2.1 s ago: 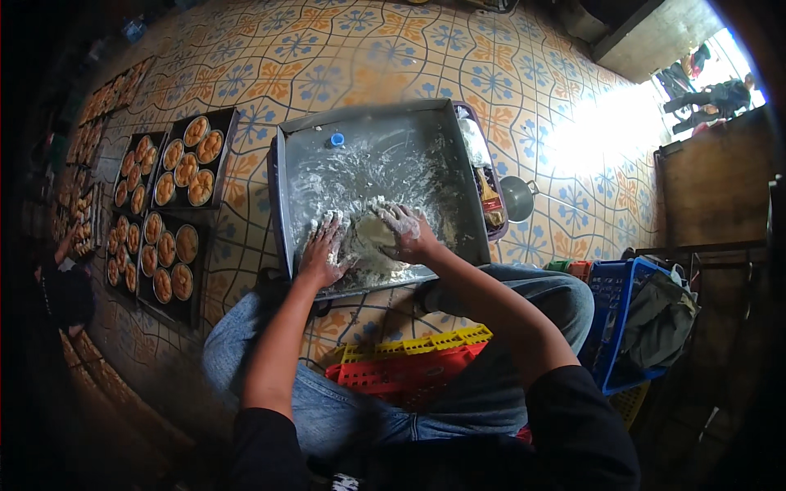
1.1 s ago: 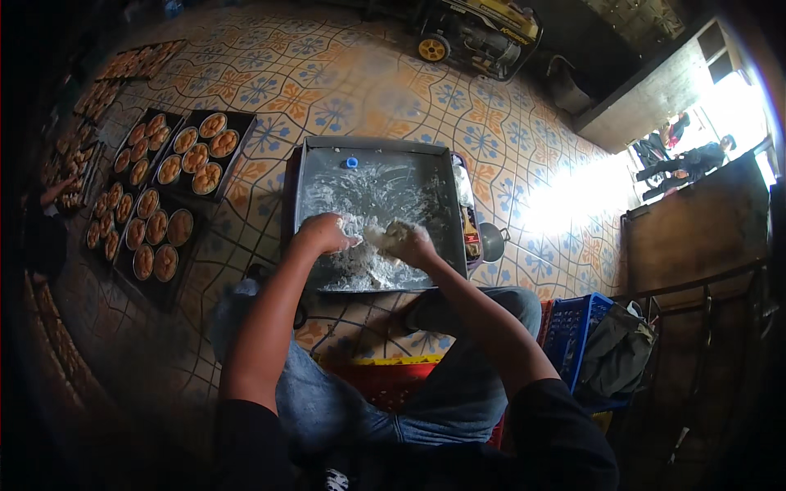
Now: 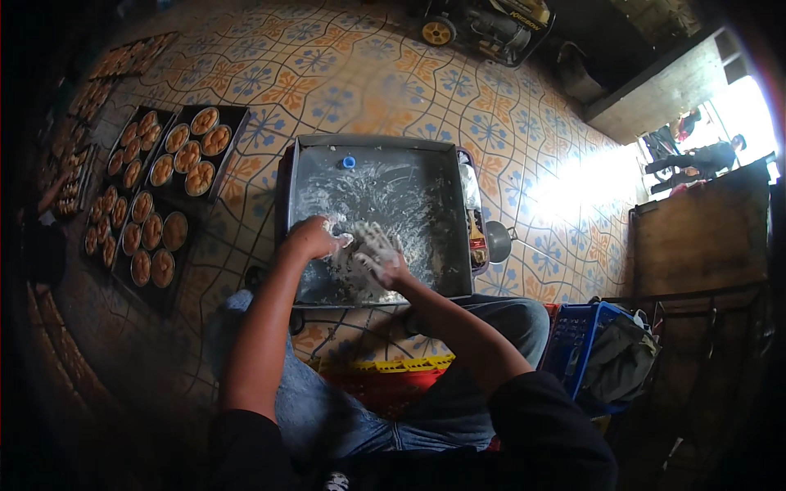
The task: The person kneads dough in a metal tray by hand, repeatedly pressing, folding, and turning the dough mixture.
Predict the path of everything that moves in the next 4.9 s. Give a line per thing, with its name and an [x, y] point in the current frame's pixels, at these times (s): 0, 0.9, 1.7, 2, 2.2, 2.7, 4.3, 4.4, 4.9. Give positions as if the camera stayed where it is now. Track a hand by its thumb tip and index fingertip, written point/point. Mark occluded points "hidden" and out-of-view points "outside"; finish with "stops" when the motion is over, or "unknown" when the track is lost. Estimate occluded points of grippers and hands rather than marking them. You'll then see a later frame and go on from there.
large floury dough lump: [366, 258] [372, 259] [362, 243] [366, 240] [366, 240] [366, 240] [362, 241] [365, 243] [392, 240]
left hand: [346, 243]/[331, 222] [346, 247]/[329, 222] [343, 242]/[329, 218] [345, 241]/[329, 219] [348, 242]/[328, 218] [344, 243]/[327, 219] [341, 238]/[328, 216] [341, 235]/[324, 214] [394, 257]/[394, 224]
right hand: [361, 263]/[363, 232] [381, 279]/[393, 258] [368, 252]/[359, 228] [379, 278]/[364, 270] [392, 288]/[377, 284] [404, 292]/[392, 289] [352, 252]/[350, 223] [364, 271]/[361, 249] [416, 221]/[384, 227]

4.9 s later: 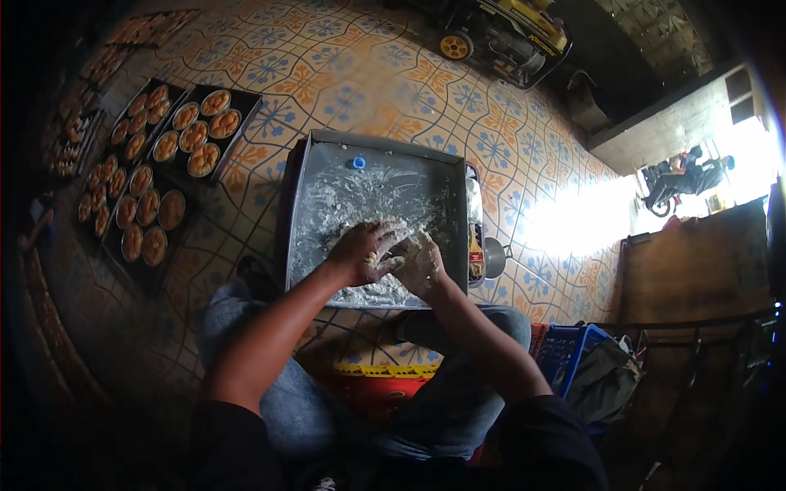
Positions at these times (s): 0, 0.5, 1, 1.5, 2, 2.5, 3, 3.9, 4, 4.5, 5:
large floury dough lump: [397, 245] [384, 244] [368, 245] [368, 245] [368, 243] [405, 252] stops
small dough ball: hidden hidden hidden hidden [432, 239] [429, 224] [419, 216] hidden hidden hidden hidden
left hand: [396, 262]/[399, 230] [376, 252]/[378, 239] [346, 253]/[343, 231] [346, 272]/[343, 245] [344, 273]/[338, 249] [397, 212]/[408, 225] [375, 216]/[386, 221] [398, 211]/[399, 191] [405, 217]/[407, 199] [378, 202]/[385, 201] [358, 188]/[392, 183]
right hand: [420, 229]/[388, 232] [402, 227]/[382, 235] [374, 258]/[383, 244] [393, 255]/[399, 253] [426, 236]/[432, 237] [410, 229]/[420, 221] [401, 220]/[408, 211] [420, 212]/[403, 195] [428, 210]/[415, 190] [400, 234]/[390, 210] [375, 235]/[386, 196]

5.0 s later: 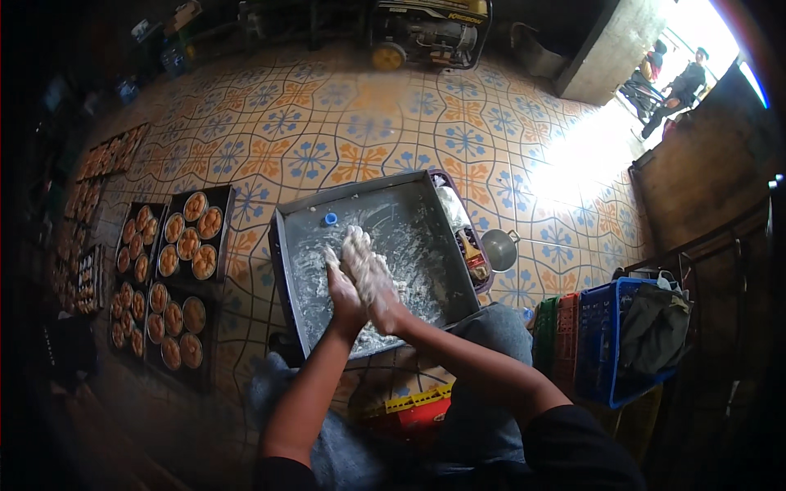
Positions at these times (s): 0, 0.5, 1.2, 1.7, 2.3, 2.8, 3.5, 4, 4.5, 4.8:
left hand: [322, 253]/[355, 232] [364, 266]/[366, 239] [359, 271]/[380, 258] [375, 274]/[379, 252] [370, 273]/[392, 264] [357, 261]/[376, 250] [379, 279]/[393, 260] [353, 255]/[373, 237] [379, 274]/[400, 249] [371, 268]/[389, 255]
right hand: [352, 291]/[349, 251] [345, 291]/[334, 246] [342, 303]/[337, 246] [342, 301]/[338, 247] [385, 245]/[389, 197] [371, 282]/[374, 265] [343, 291]/[333, 243] [351, 268]/[358, 218] [340, 311]/[321, 256] [350, 279]/[347, 233]

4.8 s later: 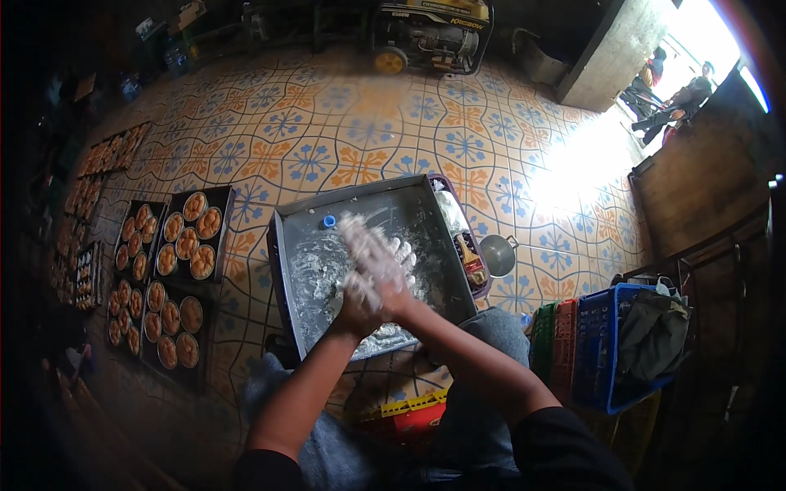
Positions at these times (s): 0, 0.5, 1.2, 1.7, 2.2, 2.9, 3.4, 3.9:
left hand: [373, 268]/[392, 257] [342, 243]/[375, 225] [361, 248]/[383, 232] [370, 265]/[398, 258] [339, 251]/[366, 229] [366, 252]/[383, 234] [376, 276]/[394, 262] [348, 241]/[382, 230]
right hand: [352, 279]/[351, 232] [384, 248]/[387, 210] [387, 236]/[389, 206] [333, 302]/[320, 260] [341, 299]/[337, 251] [345, 283]/[348, 231] [334, 306]/[325, 249] [397, 262]/[395, 235]

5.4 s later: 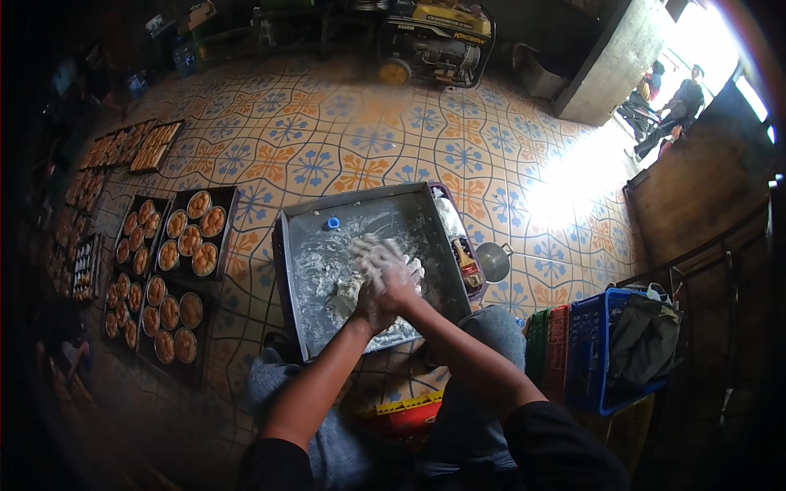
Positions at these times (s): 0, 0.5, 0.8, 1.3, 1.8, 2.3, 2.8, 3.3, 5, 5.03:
small dough ball: hidden hidden [386, 253] [387, 250] [411, 225] [393, 196] stops
left hand: [402, 288]/[402, 265] [365, 267]/[378, 250] [348, 244]/[375, 232] [339, 243]/[372, 242] [344, 241]/[372, 242] [332, 243]/[353, 244] [339, 259]/[354, 260] [344, 264]/[350, 264] [358, 296]/[356, 278] [358, 297]/[356, 280]
right hand: [362, 271]/[354, 249] [350, 284]/[345, 245] [384, 261]/[384, 243] [392, 252]/[384, 244] [422, 211]/[415, 213] [405, 265]/[403, 265] [394, 302]/[394, 291] [395, 301]/[393, 293] [380, 320]/[379, 317] [381, 321]/[380, 319]

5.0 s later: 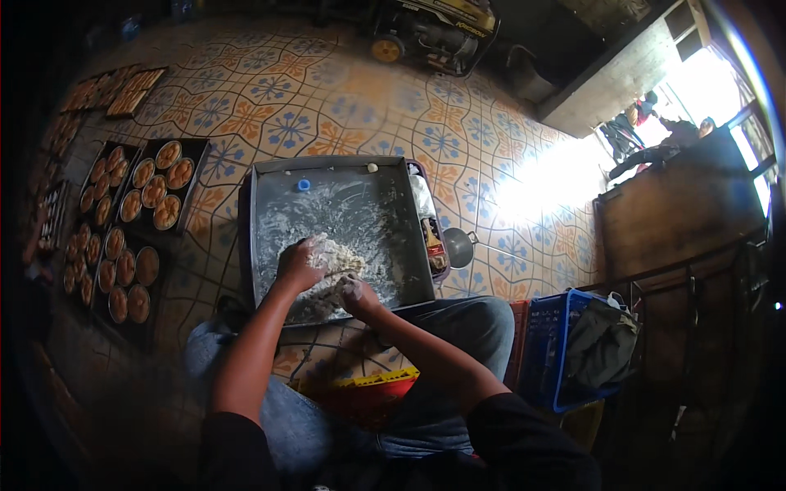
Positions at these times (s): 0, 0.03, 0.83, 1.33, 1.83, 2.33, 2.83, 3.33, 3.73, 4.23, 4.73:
large floury dough lump: [336, 260] [336, 261] [331, 254] [328, 254] [330, 252] [328, 253] [329, 256] [328, 253] [327, 257] [324, 259] [314, 261]
left hand: [325, 262]/[325, 243] [325, 263]/[325, 245] [357, 272]/[348, 265] [337, 269]/[334, 252] [333, 264]/[336, 259] [337, 261]/[341, 266] [330, 260]/[332, 266] [333, 258]/[337, 254] [336, 249]/[336, 251] [339, 258]/[333, 249] [361, 251]/[356, 241]
right hand: [342, 291]/[341, 288] [343, 292]/[342, 290] [350, 272]/[354, 253] [341, 274]/[346, 249] [343, 268]/[346, 252] [345, 270]/[348, 253] [342, 272]/[344, 255] [349, 256]/[349, 252] [355, 257]/[350, 260] [354, 252]/[349, 253] [378, 230]/[352, 235]

